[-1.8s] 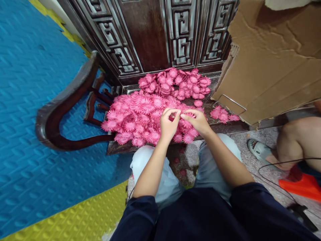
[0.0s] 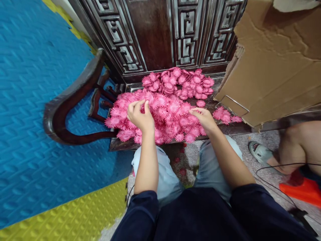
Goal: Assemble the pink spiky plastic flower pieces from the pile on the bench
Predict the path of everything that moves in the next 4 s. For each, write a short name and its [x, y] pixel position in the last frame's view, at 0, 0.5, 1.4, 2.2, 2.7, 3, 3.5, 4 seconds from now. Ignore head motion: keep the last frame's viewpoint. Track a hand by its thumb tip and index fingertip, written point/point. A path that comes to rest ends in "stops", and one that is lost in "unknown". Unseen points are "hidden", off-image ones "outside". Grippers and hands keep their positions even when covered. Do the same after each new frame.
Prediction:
pink spiky plastic flower stack: [188, 110] [187, 111] [188, 110] [188, 109] [191, 110] [193, 110] [202, 109] [188, 110]
left hand: [147, 102]/[146, 101] [158, 106]/[156, 104] [168, 109]/[169, 105] [183, 113]/[184, 111] [183, 114]/[185, 113] [183, 114]/[185, 114] [187, 116]/[188, 113] [188, 114]/[187, 113]
right hand: [189, 112]/[188, 112] [189, 113]/[188, 113] [191, 112]/[190, 111] [191, 111]/[191, 109] [194, 110]/[194, 110] [196, 109]/[198, 111] [206, 99]/[206, 109] [188, 110]/[188, 112]

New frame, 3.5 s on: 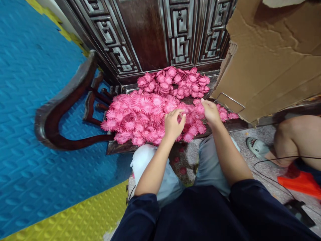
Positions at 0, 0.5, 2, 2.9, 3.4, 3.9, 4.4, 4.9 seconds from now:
pink spiky plastic flower stack: [199, 107] [185, 109] [182, 110] [184, 110] [189, 114] [200, 105] [195, 108] [193, 109]
pink spiky plastic flower piece: hidden hidden hidden hidden [187, 115] [175, 108] [130, 94] [127, 103]
left hand: [184, 115]/[185, 112] [185, 113]/[183, 112] [178, 110]/[176, 110] [183, 112]/[181, 111] [189, 115]/[188, 114] [176, 110]/[175, 110] [133, 98]/[133, 96] [133, 104]/[123, 100]
right hand: [202, 98]/[203, 107] [184, 110]/[184, 111] [180, 116]/[184, 111] [184, 110]/[183, 112] [190, 110]/[191, 110] [202, 101]/[203, 102] [196, 104]/[196, 106] [194, 105]/[194, 107]

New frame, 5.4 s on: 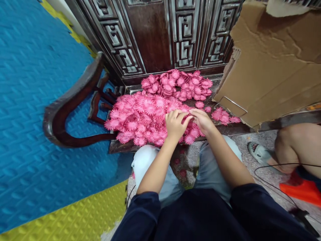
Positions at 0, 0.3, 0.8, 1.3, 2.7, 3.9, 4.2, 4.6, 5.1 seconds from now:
pink spiky plastic flower stack: [189, 112] [187, 110] [185, 111] [186, 111] [201, 105] [184, 111] stops
left hand: [191, 117]/[187, 114] [187, 115]/[185, 113] [183, 114]/[184, 116] [185, 113]/[183, 114] [164, 107]/[165, 110] [185, 112]/[184, 113] [186, 113]/[184, 114] [185, 114]/[181, 114] [182, 110]/[178, 115]
right hand: [189, 111]/[190, 111] [189, 111]/[189, 112] [188, 111]/[188, 112] [189, 110]/[189, 111] [207, 105]/[208, 106] [186, 112]/[186, 111] [185, 114]/[183, 113] [186, 114]/[185, 113] [186, 113]/[188, 117]

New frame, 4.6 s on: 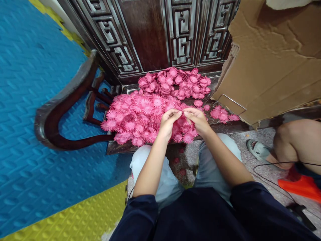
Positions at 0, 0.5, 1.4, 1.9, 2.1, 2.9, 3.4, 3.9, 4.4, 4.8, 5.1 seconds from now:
pink spiky plastic flower stack: [183, 110] [182, 111] [197, 105] [185, 111] [184, 111] [189, 111] [185, 111] [182, 112] [184, 110] stops
left hand: [184, 113]/[180, 113] [180, 110]/[176, 114] [175, 110]/[174, 112] [185, 117]/[184, 117] [183, 117]/[183, 118] [189, 117]/[186, 116] [180, 112]/[180, 113] [177, 111]/[176, 108] [184, 114]/[183, 111] stops
right hand: [184, 113]/[183, 113] [184, 112]/[186, 116] [195, 106]/[195, 105] [184, 112]/[185, 117] [184, 113]/[185, 118] [191, 105]/[189, 111] [188, 108]/[187, 110] [185, 114]/[186, 113] stops

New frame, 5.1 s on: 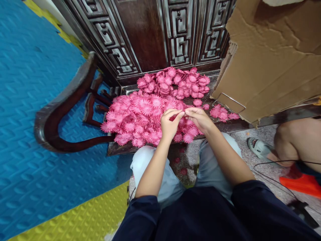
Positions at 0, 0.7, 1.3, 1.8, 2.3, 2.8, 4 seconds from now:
left hand: [183, 113]/[183, 112] [178, 112]/[180, 114] [182, 112]/[181, 114] [176, 112]/[178, 112] [178, 112]/[177, 112] [180, 113]/[178, 113] [183, 114]/[181, 114]

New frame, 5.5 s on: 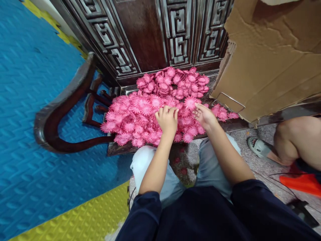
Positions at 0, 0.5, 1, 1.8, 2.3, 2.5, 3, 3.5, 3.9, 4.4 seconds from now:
pink spiky plastic flower stack: [191, 104] [186, 106] [183, 110] [184, 112] [184, 112] [183, 111] [185, 106] [188, 104] [184, 109] [184, 109]
left hand: [178, 110]/[178, 110] [182, 111]/[180, 109] [183, 112]/[181, 111] [183, 114]/[183, 115] [182, 113]/[181, 116] [181, 111]/[180, 114] [167, 107]/[168, 110] [177, 109]/[177, 107] [182, 111]/[182, 110] [184, 112]/[183, 112]
right hand: [195, 104]/[196, 105] [189, 107]/[191, 106] [185, 112]/[184, 111] [185, 115]/[186, 114] [185, 115]/[186, 116] [186, 113]/[187, 114] [191, 107]/[192, 111] [193, 104]/[194, 106] [186, 111]/[186, 112] [185, 113]/[186, 114]

